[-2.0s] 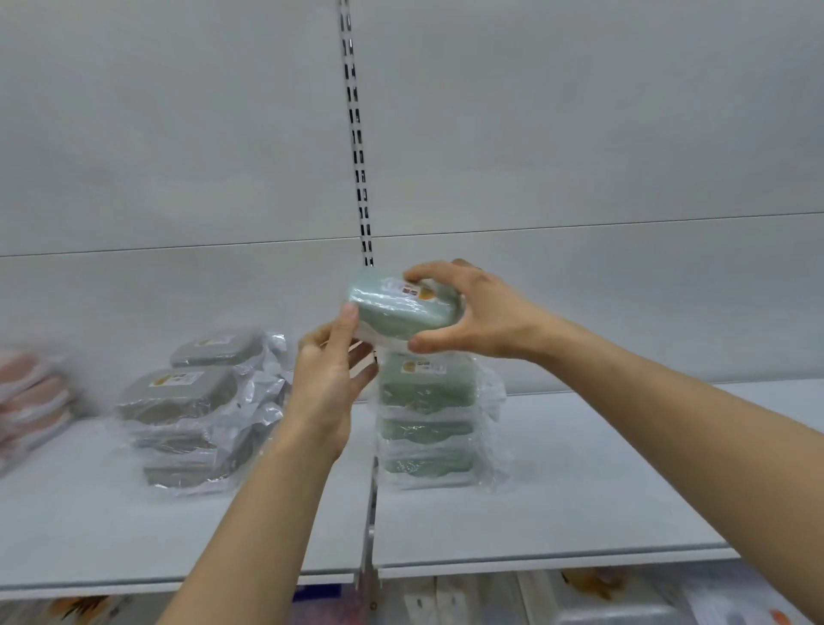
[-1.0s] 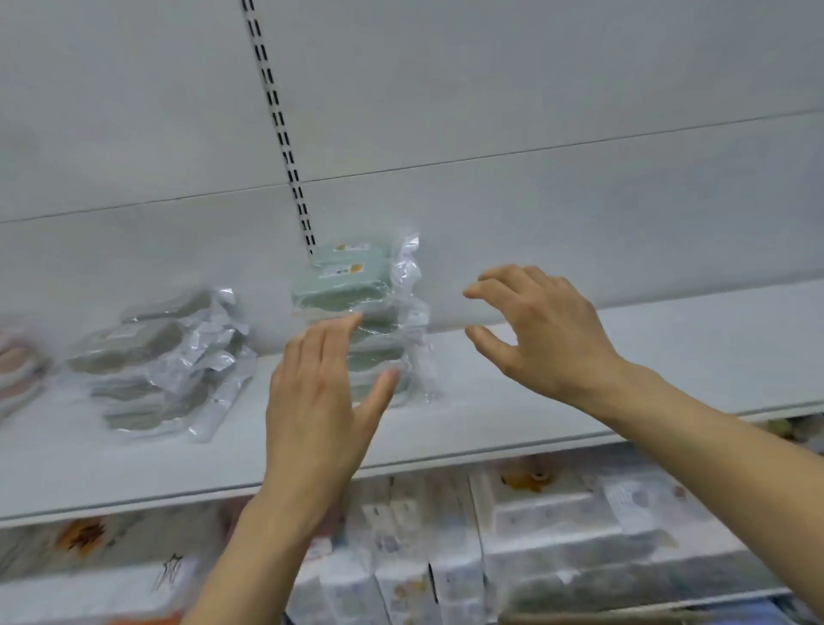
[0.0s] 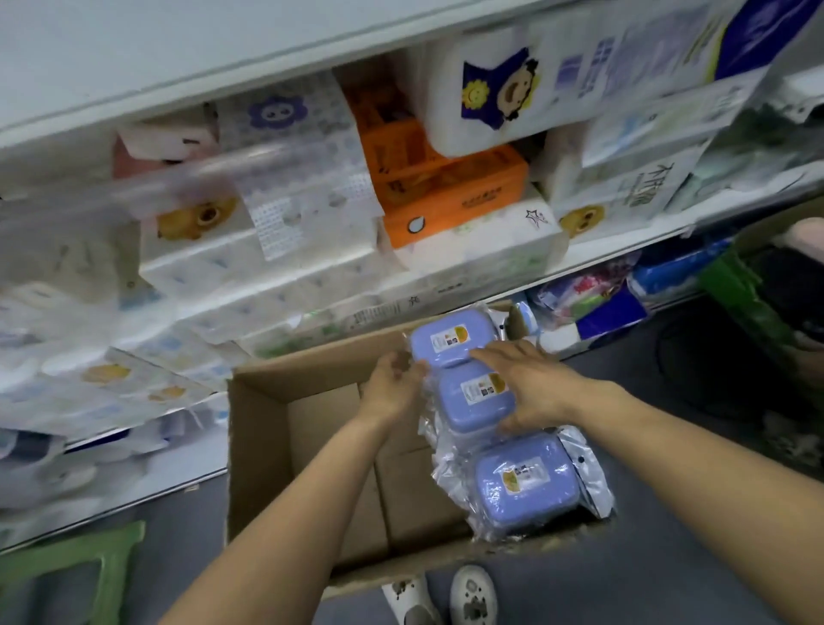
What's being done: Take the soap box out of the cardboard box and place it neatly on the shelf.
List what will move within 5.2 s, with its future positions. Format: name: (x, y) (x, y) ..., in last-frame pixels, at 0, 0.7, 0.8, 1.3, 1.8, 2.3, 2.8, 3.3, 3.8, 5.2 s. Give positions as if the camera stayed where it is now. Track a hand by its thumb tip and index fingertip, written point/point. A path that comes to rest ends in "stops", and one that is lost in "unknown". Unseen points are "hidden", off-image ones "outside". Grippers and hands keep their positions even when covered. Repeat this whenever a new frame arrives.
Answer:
purple soap box in plastic wrap: (452, 340) (405, 338) (371, 337) (50, 177) (1, 46) outside outside outside stops
purple soap box in plastic wrap: (476, 393) (476, 387) (473, 378) outside outside outside outside outside stops
purple soap box in plastic wrap: (527, 481) (527, 481) (527, 481) (527, 481) (527, 481) (527, 481) (527, 481) (527, 481) (527, 481) (463, 477)
purple soap box in plastic wrap: hidden hidden (513, 456) (513, 456) (513, 456) (513, 456) (513, 456) (513, 456) (513, 456) (523, 348)
left hand: (435, 356)/(409, 358) (411, 352)/(402, 344) (377, 354)/(366, 340) outside outside (8, 11)/outside outside outside (303, 254)/(263, 195) (457, 523)/(418, 427)
right hand: (496, 428)/(471, 345) (507, 414)/(467, 336) (507, 400)/(464, 319) (319, 131)/outside outside outside outside outside (390, 170)/(363, 101) (532, 370)/(511, 292)

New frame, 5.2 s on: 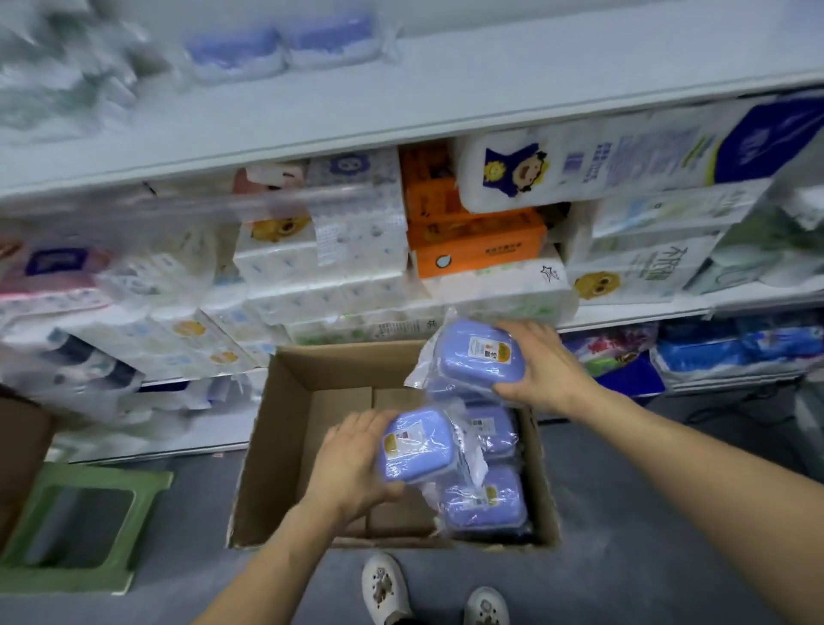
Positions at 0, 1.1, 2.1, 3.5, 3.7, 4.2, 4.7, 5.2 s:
purple soap box in plastic wrap: (418, 446) (116, 20) (180, 68) (213, 71) stops
purple soap box in plastic wrap: (479, 356) (352, 62) (319, 57) (328, 53) stops
purple soap box in plastic wrap: (489, 430) (489, 430) (489, 430) (489, 430) (489, 430) (474, 424) (462, 427) (375, 357)
purple soap box in plastic wrap: (456, 372) (456, 372) (456, 372) (456, 372) (456, 372) (449, 377) (471, 355) (469, 292)
left hand: (409, 484)/(400, 411) (187, 104)/(143, 71) (213, 118)/(215, 57) (395, 324)/(387, 287) (415, 402)/(406, 374) (463, 435)/(451, 399) (452, 456)/(446, 398) (374, 403)/(344, 332)
right hand: (497, 385)/(494, 321) (370, 42)/(383, 45) (327, 97)/(325, 45) (477, 295)/(466, 263) (490, 379)/(478, 348) (459, 391)/(454, 356) (481, 384)/(482, 331) (479, 328)/(482, 258)

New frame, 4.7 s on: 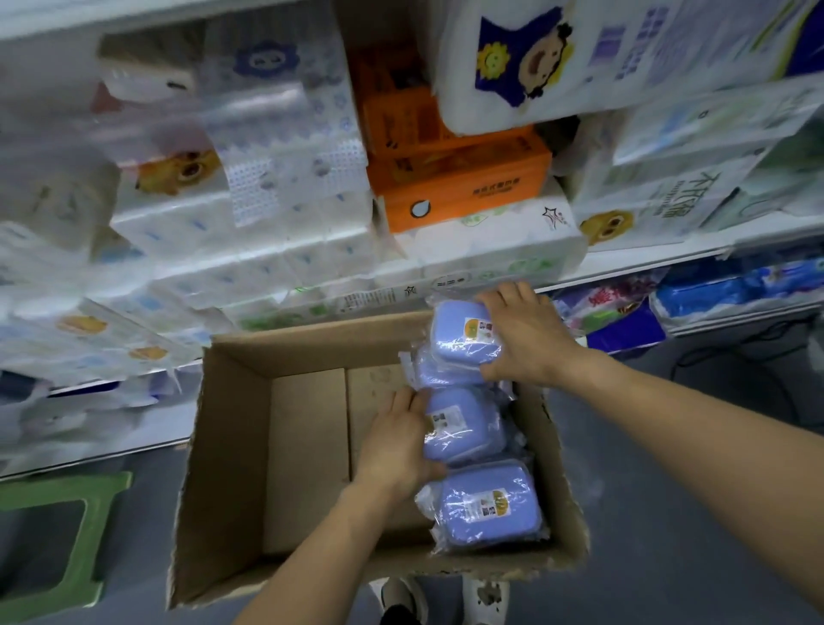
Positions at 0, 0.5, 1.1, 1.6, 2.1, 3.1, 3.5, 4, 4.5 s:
purple soap box in plastic wrap: (460, 424) (321, 396) hidden outside outside outside stops
purple soap box in plastic wrap: (466, 332) (480, 263) outside outside outside outside stops
purple soap box in plastic wrap: (488, 504) (488, 504) (488, 504) (488, 504) (488, 504) (488, 504) (488, 504) (480, 506) (462, 431)
left hand: (450, 463)/(437, 388) (332, 468)/(276, 338) outside outside outside outside (412, 408)/(384, 341) (440, 478)/(427, 453) (465, 482)/(451, 388)
right hand: (481, 371)/(478, 300) (499, 322)/(492, 200) outside outside outside outside (503, 363)/(483, 302) (513, 533)/(474, 455) (478, 465)/(461, 373)

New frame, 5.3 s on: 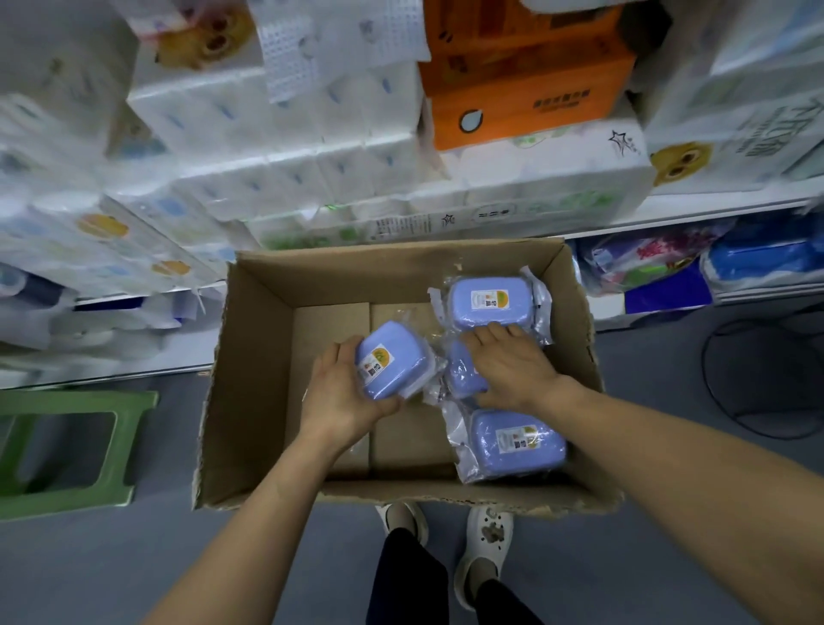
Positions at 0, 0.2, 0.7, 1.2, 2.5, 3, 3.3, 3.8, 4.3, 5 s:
purple soap box in plastic wrap: (391, 361) (364, 349) (116, 77) hidden hidden outside outside stops
purple soap box in plastic wrap: (474, 366) (478, 335) outside hidden hidden outside outside stops
left hand: (401, 397)/(363, 334) (379, 392)/(335, 325) (243, 246)/(103, 36) unknown
right hand: (472, 392)/(463, 329) (473, 373)/(470, 289) (501, 28)/outside unknown

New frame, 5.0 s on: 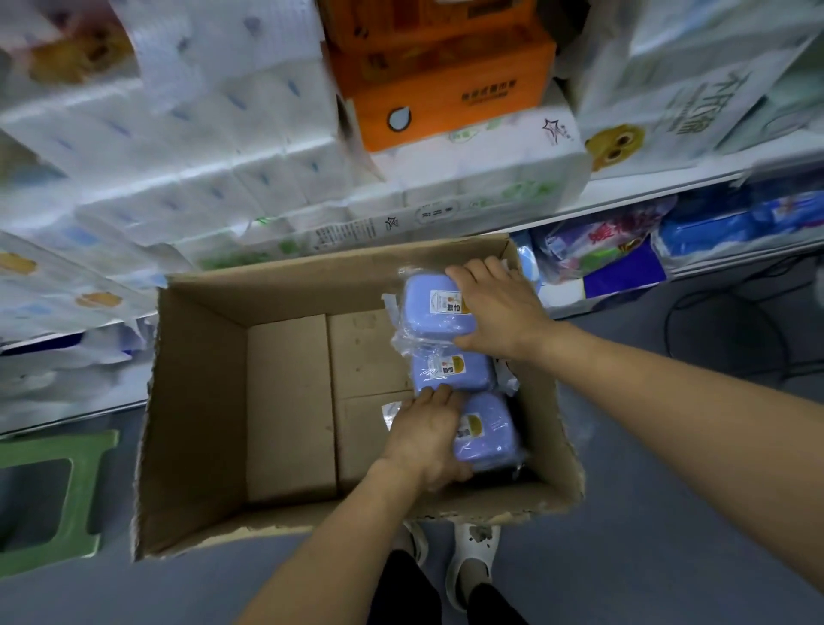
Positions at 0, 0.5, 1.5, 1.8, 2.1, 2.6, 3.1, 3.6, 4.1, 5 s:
purple soap box in plastic wrap: (479, 430) (263, 368) hidden hidden outside outside stops
purple soap box in plastic wrap: (442, 305) (436, 244) hidden outside outside outside stops
purple soap box in plastic wrap: hidden (442, 312) (442, 312) (442, 312) (442, 312) (442, 312) (442, 312) (440, 308) (447, 316) (149, 179)
purple soap box in plastic wrap: (451, 369) (451, 369) (451, 369) (451, 369) (451, 369) (451, 369) (451, 369) (442, 370) (442, 376) (419, 109)
left hand: (468, 464)/(467, 385) (274, 441)/(233, 311) unknown
right hand: (454, 336)/(449, 267) (454, 311)/(455, 171) unknown

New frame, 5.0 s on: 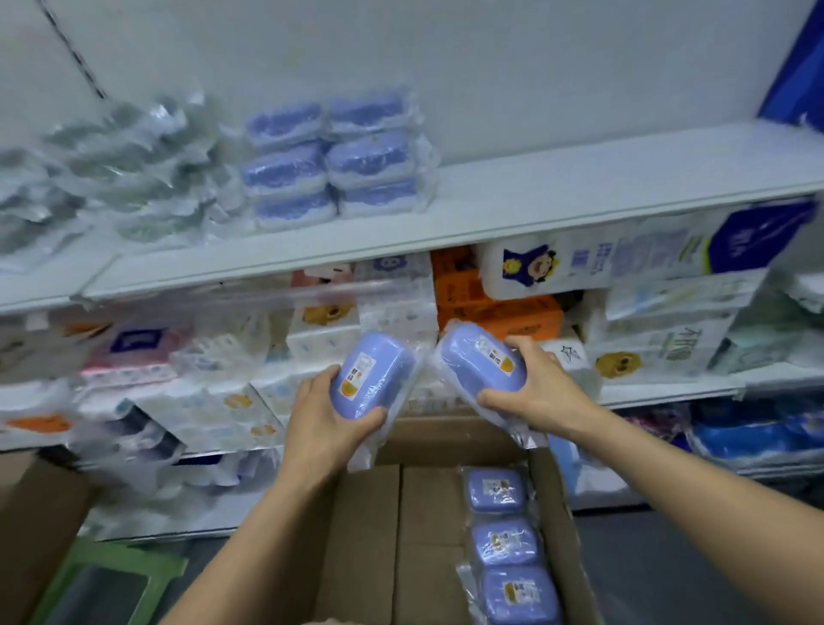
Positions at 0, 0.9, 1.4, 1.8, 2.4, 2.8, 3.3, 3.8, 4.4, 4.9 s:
purple soap box in plastic wrap: (372, 376) (200, 125) (263, 127) (268, 126) (269, 136) hidden hidden hidden hidden hidden
purple soap box in plastic wrap: (480, 362) (339, 108) (349, 116) (351, 117) (360, 121) hidden hidden hidden hidden hidden
purple soap box in plastic wrap: (496, 490) (496, 490) (496, 490) (496, 490) (496, 490) (496, 490) (497, 483) (430, 505) (433, 518) (391, 457)
purple soap box in plastic wrap: (503, 541) (503, 541) (503, 541) (503, 541) (503, 541) (503, 541) (492, 541) (491, 540) (489, 513) (466, 444)
left hand: (383, 412)/(347, 370) (216, 167)/(177, 119) (249, 149)/(261, 116) (263, 133)/(268, 101) (402, 357)/(386, 320) (450, 509)/(440, 480) (492, 506)/(484, 460) (448, 524)/(414, 506) (422, 525)/(444, 492) (413, 483)/(380, 454)
right hand: (479, 399)/(500, 344) (356, 133)/(348, 110) (369, 130)/(362, 99) (366, 132)/(365, 101) (469, 331)/(461, 303) (511, 511)/(506, 481) (503, 527)/(496, 502) (501, 551)/(488, 503) (496, 533)/(491, 482) (463, 468)/(474, 418)

